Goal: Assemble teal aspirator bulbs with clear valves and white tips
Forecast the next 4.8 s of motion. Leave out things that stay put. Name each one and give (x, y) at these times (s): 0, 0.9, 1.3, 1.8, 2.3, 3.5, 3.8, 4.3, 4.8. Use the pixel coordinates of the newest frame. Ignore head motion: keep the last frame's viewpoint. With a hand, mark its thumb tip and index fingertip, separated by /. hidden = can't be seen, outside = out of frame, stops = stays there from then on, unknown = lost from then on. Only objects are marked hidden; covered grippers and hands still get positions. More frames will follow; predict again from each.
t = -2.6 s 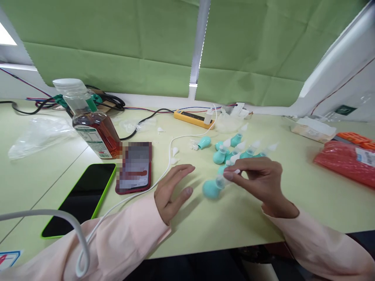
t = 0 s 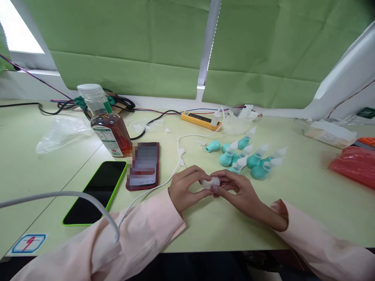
clear valve tube: (211, 183) (210, 197) (214, 189) (211, 187) (213, 187) (214, 189) (214, 189) stops
left hand: (217, 192)/(212, 182) (202, 147)/(203, 149) (217, 157)/(216, 159) (210, 190)/(212, 184) (209, 189)/(214, 185) (207, 189)/(213, 186) (209, 192)/(213, 187) (205, 188)/(214, 184) (205, 190)/(213, 186)
right hand: (213, 188)/(210, 178) (210, 202)/(214, 199) (215, 195)/(219, 188) (214, 183)/(215, 189) (216, 182)/(218, 190) (216, 183)/(219, 192) (215, 185)/(219, 194) (214, 188)/(220, 195) (213, 183)/(217, 195)

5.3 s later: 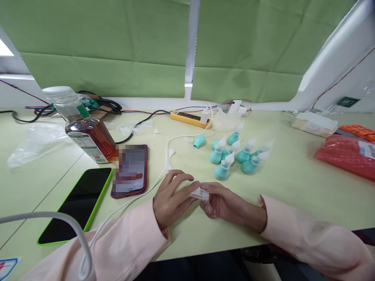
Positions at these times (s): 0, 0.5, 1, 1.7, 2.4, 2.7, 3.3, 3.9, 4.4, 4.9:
teal aspirator bulb: (199, 141) (199, 141) (199, 141) (199, 141) (198, 139) (200, 138) (189, 185) (183, 194) (185, 198) (182, 198)
clear valve tube: (200, 194) (197, 201) (200, 201) (203, 189) (210, 189) (213, 187) (203, 184) (208, 191) (208, 198) (204, 198)
left hand: (196, 193)/(200, 184) (197, 201)/(198, 196) (199, 203)/(199, 197) (183, 173)/(185, 165) (199, 147)/(202, 145) (202, 143)/(203, 138) (195, 188)/(196, 173) (199, 192)/(201, 188) (204, 207)/(202, 196) (198, 204)/(198, 193)
right hand: (201, 185)/(202, 198) (200, 198)/(203, 204) (198, 204)/(199, 200) (202, 190)/(204, 189) (207, 190)/(205, 188) (211, 188)/(206, 184) (204, 185)/(203, 185) (205, 188)/(205, 193) (203, 198)/(203, 196) (200, 202)/(214, 207)

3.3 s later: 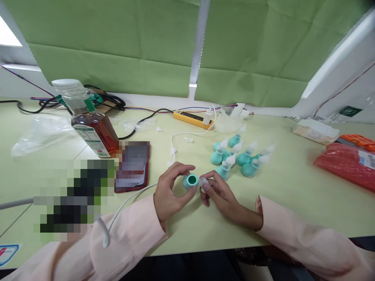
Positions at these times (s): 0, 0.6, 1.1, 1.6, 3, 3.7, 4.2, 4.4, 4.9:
teal aspirator bulb: (190, 182) (184, 191) (186, 195) (183, 195) (189, 199) (179, 195) (170, 193) (168, 191) (173, 193)
clear valve tube: (203, 183) (207, 190) (207, 197) (203, 196) (207, 201) (200, 190) (190, 186) (187, 187) (191, 192)
white cone tip: (170, 164) (170, 164) (170, 164) (170, 164) (170, 164) (170, 164) (174, 170) (199, 175) (200, 190)
left hand: (196, 186)/(197, 171) (199, 191)/(201, 186) (204, 206)/(201, 195) (197, 202)/(198, 192) (210, 215)/(201, 203) (200, 199)/(198, 193) (191, 193)/(191, 178) (189, 192)/(189, 184) (192, 198)/(191, 193)
right hand: (204, 184)/(203, 184) (205, 187)/(204, 192) (203, 197)/(202, 195) (200, 200)/(213, 206) (205, 199)/(215, 207) (204, 169)/(198, 187) (177, 175)/(181, 180) (205, 175)/(209, 189) (209, 190)/(216, 200)

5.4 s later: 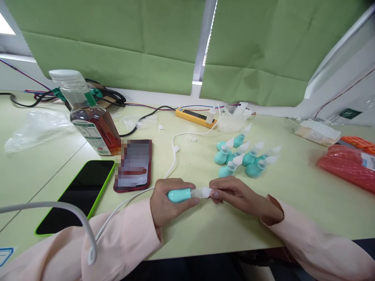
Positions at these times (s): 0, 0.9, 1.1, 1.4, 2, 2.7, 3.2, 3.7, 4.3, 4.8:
teal aspirator bulb: (179, 195) (206, 159) (211, 134) (207, 145) stops
clear valve tube: (197, 193) (223, 149) (220, 124) (211, 135) stops
white cone tip: (207, 193) (237, 143) (225, 118) (213, 128) stops
clear valve tube: (192, 139) (192, 139) (192, 139) (192, 139) (192, 139) hidden hidden (208, 185) (205, 186) (201, 188)
white cone tip: (176, 149) (176, 149) (176, 149) (176, 149) (176, 149) hidden hidden hidden (182, 181) hidden
left hand: (200, 199)/(197, 194) (192, 186)/(194, 171) (190, 190)/(197, 184) (189, 191)/(197, 189) (187, 188)/(195, 185) (185, 153)/(189, 152) (195, 139)/(195, 137) (208, 188)/(213, 200) (188, 187)/(190, 175) (186, 183)/(198, 177)
right hand: (212, 193)/(219, 206) (239, 136)/(246, 154) (225, 114)/(233, 125) (211, 129)/(219, 135) unknown

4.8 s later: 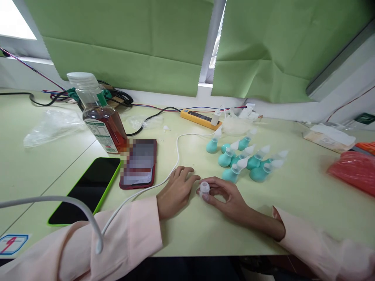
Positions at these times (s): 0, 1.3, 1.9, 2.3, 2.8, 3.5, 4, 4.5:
clear valve tube: (204, 189) (218, 188) (215, 187) (214, 187) stops
left hand: (189, 184)/(201, 178) (207, 184)/(201, 178) (207, 187)/(200, 181) (207, 188)/(201, 184) (203, 190)/(203, 188) (203, 192)/(202, 194) (202, 192)/(211, 191) (200, 196)/(213, 194)
right hand: (203, 197)/(200, 187) (214, 195)/(215, 186) (212, 195)/(219, 188) (210, 195)/(218, 189) (210, 190)/(218, 187) (209, 189)/(214, 188) stops

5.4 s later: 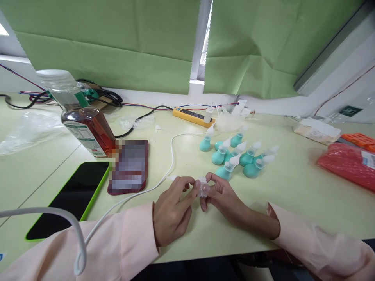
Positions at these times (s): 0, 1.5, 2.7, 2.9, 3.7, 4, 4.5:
clear valve tube: (202, 187) (181, 182) (180, 176) (180, 177) (185, 182) (190, 192) (187, 197)
teal aspirator bulb: hidden hidden (201, 189) (191, 183) (273, 149) (215, 195) (213, 200)
left hand: (190, 203)/(209, 184) (191, 183)/(189, 187) (178, 181)/(182, 174) (178, 185)/(186, 177) (187, 188)/(190, 179) (193, 199)/(200, 186) (193, 193)/(189, 195)
right hand: (203, 186)/(207, 185) (245, 129)/(240, 121) (215, 182)/(203, 172) (202, 174)/(194, 173) (268, 160)/(281, 144) (221, 209)/(224, 192) (208, 210)/(212, 196)

